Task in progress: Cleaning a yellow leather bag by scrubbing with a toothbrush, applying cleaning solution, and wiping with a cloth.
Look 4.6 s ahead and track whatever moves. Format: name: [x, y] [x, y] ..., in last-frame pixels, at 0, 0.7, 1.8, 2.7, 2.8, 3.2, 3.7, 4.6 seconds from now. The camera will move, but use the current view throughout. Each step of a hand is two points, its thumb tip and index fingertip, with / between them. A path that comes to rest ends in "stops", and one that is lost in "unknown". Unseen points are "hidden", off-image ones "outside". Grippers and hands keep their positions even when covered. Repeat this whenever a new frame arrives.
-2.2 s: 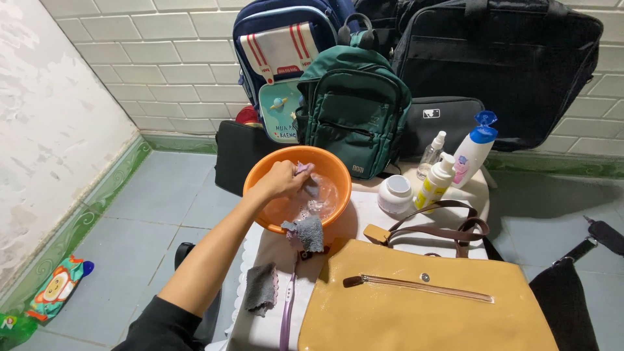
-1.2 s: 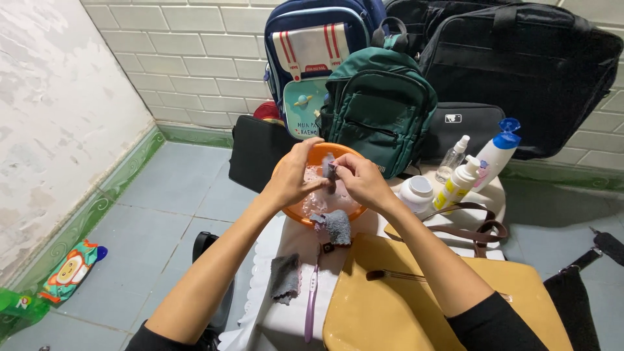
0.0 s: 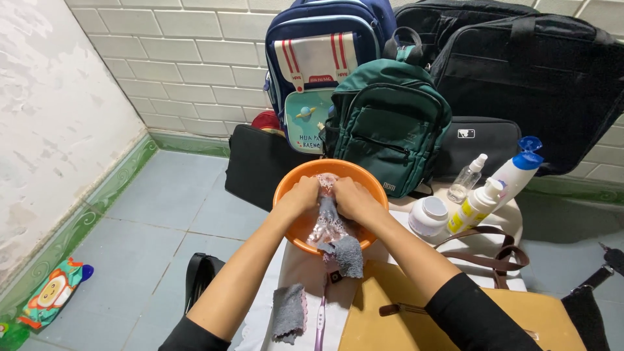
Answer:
small purple and grey cloth: [328, 200] [325, 190] [330, 198] [326, 185] [326, 188] [329, 192] [331, 192] [332, 182]
left hand: [320, 203]/[317, 192] [318, 179]/[314, 172] [318, 192]/[321, 185] [330, 185]/[331, 160] [330, 187]/[332, 161] [331, 170]/[338, 158] [323, 170]/[306, 165] [346, 195]/[337, 190]
right hand: [338, 200]/[339, 199] [334, 183]/[331, 176] [341, 185]/[335, 189] [344, 163]/[329, 157] [345, 166]/[326, 155] [334, 213]/[322, 189] [337, 189]/[337, 157] [339, 185]/[342, 179]

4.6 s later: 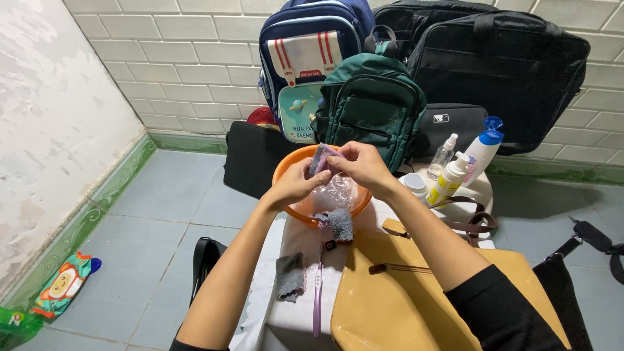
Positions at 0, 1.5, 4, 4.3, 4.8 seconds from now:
small purple and grey cloth: [323, 161] hidden [301, 189] [309, 188] [301, 148]
left hand: [335, 172]/[328, 170] [324, 151]/[336, 156] [297, 175]/[305, 179] [303, 176]/[316, 174] [302, 137]/[313, 141]
right hand: [329, 162]/[331, 158] [319, 150]/[316, 166] unknown

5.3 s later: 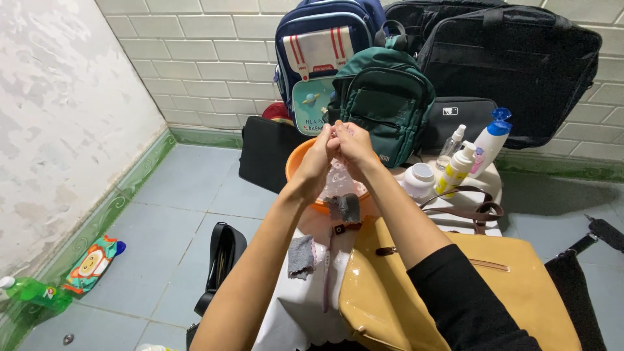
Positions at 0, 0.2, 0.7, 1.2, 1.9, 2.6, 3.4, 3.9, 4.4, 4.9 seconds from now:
small purple and grey cloth: [336, 134] [353, 122] [357, 121] [361, 120] [429, 171] [430, 336] [408, 343] outside outside outside
left hand: [331, 120]/[350, 128] [329, 123]/[324, 124] [332, 132]/[329, 141] [311, 136]/[313, 128] outside outside/[423, 327] [392, 345]/[391, 332] outside/[399, 321] outside outside
right hand: [338, 122]/[331, 127] [339, 112]/[339, 123] [340, 118]/[337, 130] [346, 116]/[344, 127] [415, 171]/[415, 167] [443, 349]/[432, 325] outside/[404, 337] outside outside/[426, 350] outside

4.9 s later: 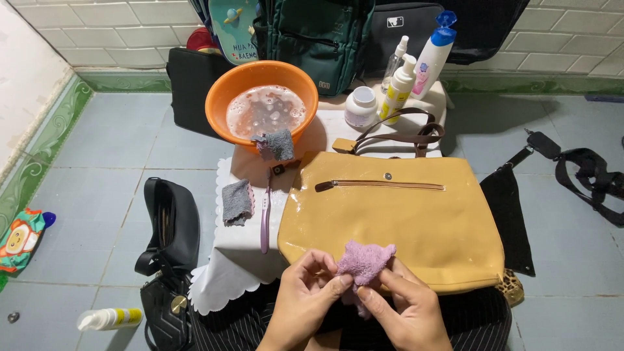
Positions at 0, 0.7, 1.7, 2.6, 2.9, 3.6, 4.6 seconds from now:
small purple and grey cloth: [364, 268] [359, 240] [348, 250] [328, 154] [297, 184] [341, 272] [348, 262]
left hand: [346, 281]/[335, 274] [333, 265]/[335, 243] [325, 234]/[321, 240] [292, 283]/[281, 267] [316, 276]/[311, 258] [310, 272]/[308, 264] [308, 265]/[310, 258]
right hand: [365, 297]/[357, 271] [385, 267]/[385, 256] [379, 242]/[365, 233] [334, 150]/[325, 139] [301, 191]/[286, 185] [371, 271]/[343, 278] [365, 268]/[345, 265]

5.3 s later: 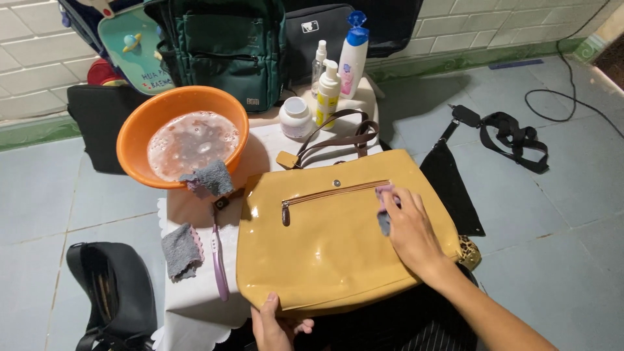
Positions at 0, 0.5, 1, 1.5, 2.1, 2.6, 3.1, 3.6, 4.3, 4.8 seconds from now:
small purple and grey cloth: [386, 207] [347, 167] [341, 181] [397, 213] [392, 179] [380, 254] [298, 271] [424, 246] [332, 261] [342, 195]
right hand: [378, 220]/[373, 203] [321, 201]/[340, 172] [323, 211]/[331, 188] [373, 243]/[386, 210] [364, 206]/[381, 184] [366, 303]/[368, 261] [295, 313]/[287, 286] [431, 283]/[416, 248] [308, 314]/[314, 263] [309, 227]/[327, 189]

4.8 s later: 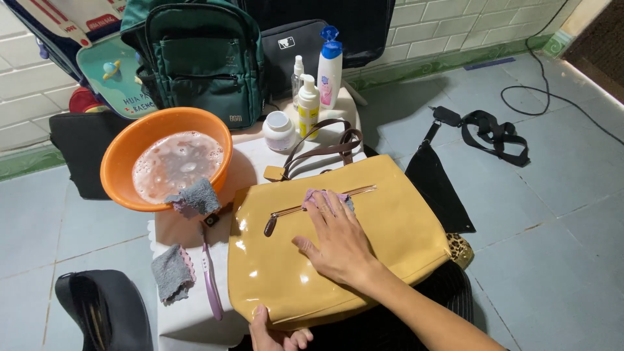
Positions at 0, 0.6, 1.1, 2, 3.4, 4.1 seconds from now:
small purple and grey cloth: [327, 201] [373, 185] [377, 187] [372, 290] [344, 211] [376, 190]
left hand: [258, 310]/[275, 295] [258, 309]/[279, 294] [253, 311]/[270, 295] [282, 325]/[287, 312] [380, 309]/[372, 296] [319, 311]/[331, 298]
right hand: [296, 236]/[311, 197] [358, 199]/[363, 187] [357, 207]/[356, 193] [400, 264]/[373, 253] [349, 213]/[346, 204] [383, 193]/[373, 186]

